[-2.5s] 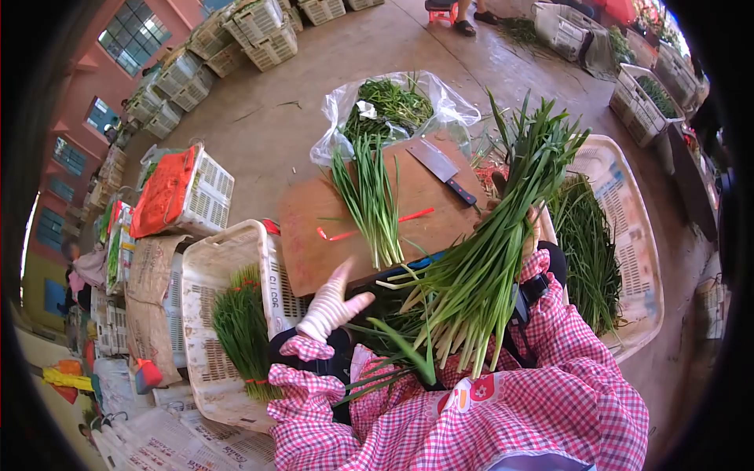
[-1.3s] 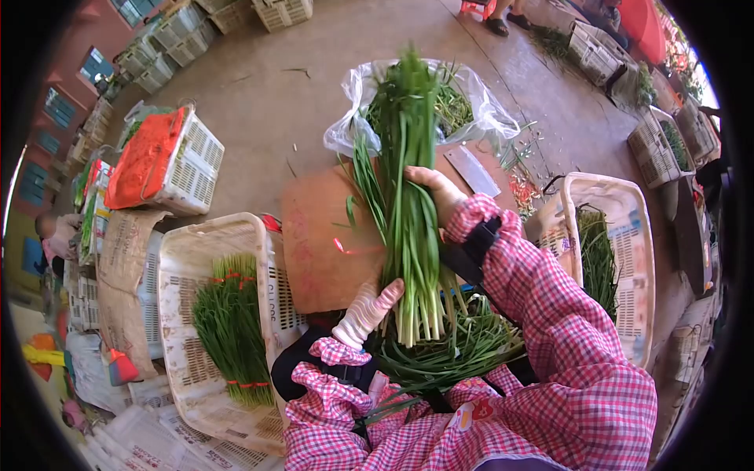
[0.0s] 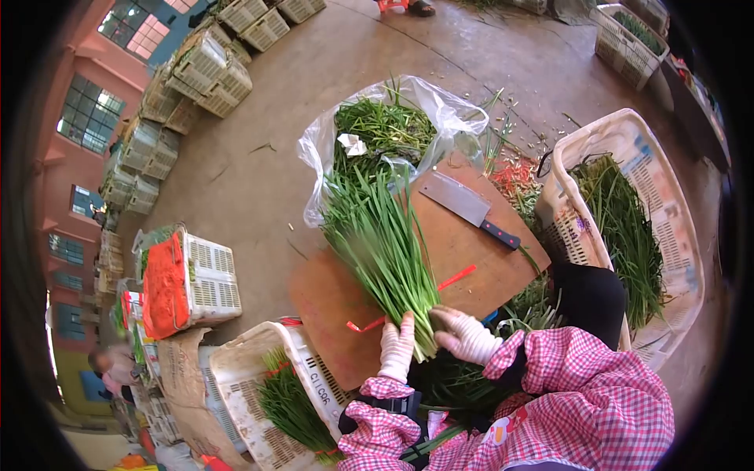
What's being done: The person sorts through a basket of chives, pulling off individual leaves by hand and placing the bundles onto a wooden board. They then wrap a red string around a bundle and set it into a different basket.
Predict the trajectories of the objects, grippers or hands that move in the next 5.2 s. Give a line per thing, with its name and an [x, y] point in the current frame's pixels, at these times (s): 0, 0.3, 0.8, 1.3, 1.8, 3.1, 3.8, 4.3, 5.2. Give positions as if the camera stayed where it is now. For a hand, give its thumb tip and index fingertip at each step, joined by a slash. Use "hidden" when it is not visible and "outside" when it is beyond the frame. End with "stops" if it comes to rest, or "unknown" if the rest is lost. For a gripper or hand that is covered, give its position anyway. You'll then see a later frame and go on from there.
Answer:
large bunch of green chives: [383, 253] [389, 246] [395, 250] [393, 259] [355, 263] [365, 251] [362, 251] [352, 258] [363, 251]
left hand: [405, 315]/[399, 310] [421, 305]/[388, 311] [422, 302]/[385, 311] [415, 319]/[379, 311] [421, 318]/[379, 311] [428, 314]/[388, 301] [431, 312]/[392, 299] unknown
right hand: [439, 337]/[436, 312] [437, 335]/[433, 312] [468, 324]/[460, 309] [475, 322]/[467, 310] [363, 292]/[346, 286] [359, 245]/[353, 246] [372, 262]/[369, 261] [355, 269]/[349, 267] [367, 267]/[359, 271]

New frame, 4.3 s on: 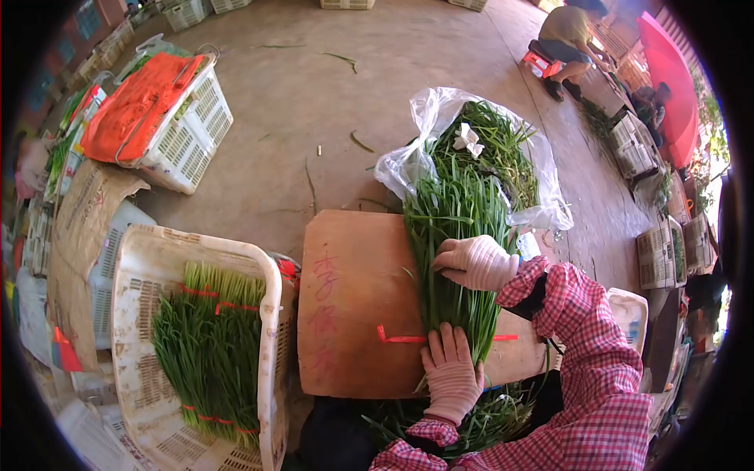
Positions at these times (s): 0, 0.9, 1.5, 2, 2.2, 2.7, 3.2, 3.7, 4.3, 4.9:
large bunch of green chives: [454, 261] [459, 259] [460, 256] [454, 258] [454, 259] [452, 266] [450, 269] [446, 270] [441, 261] [430, 264]
right hand: [448, 275]/[439, 267] [446, 277]/[430, 274] [448, 282]/[440, 278] [441, 288]/[441, 280] [439, 267]/[442, 256] [479, 178]/[460, 165] [470, 197]/[468, 190] [469, 239]/[467, 213] [557, 125]/[576, 104] [511, 229]/[507, 218]

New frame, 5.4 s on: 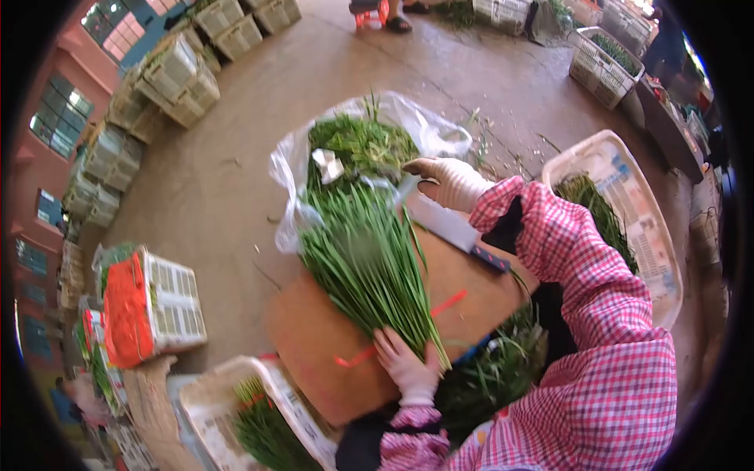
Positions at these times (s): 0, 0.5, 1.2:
left hand: [431, 343]/[387, 328] [343, 387]/[334, 380] [340, 348]/[350, 351]
right hand: [425, 188]/[409, 167] [480, 341]/[469, 329] [465, 311]/[465, 304]

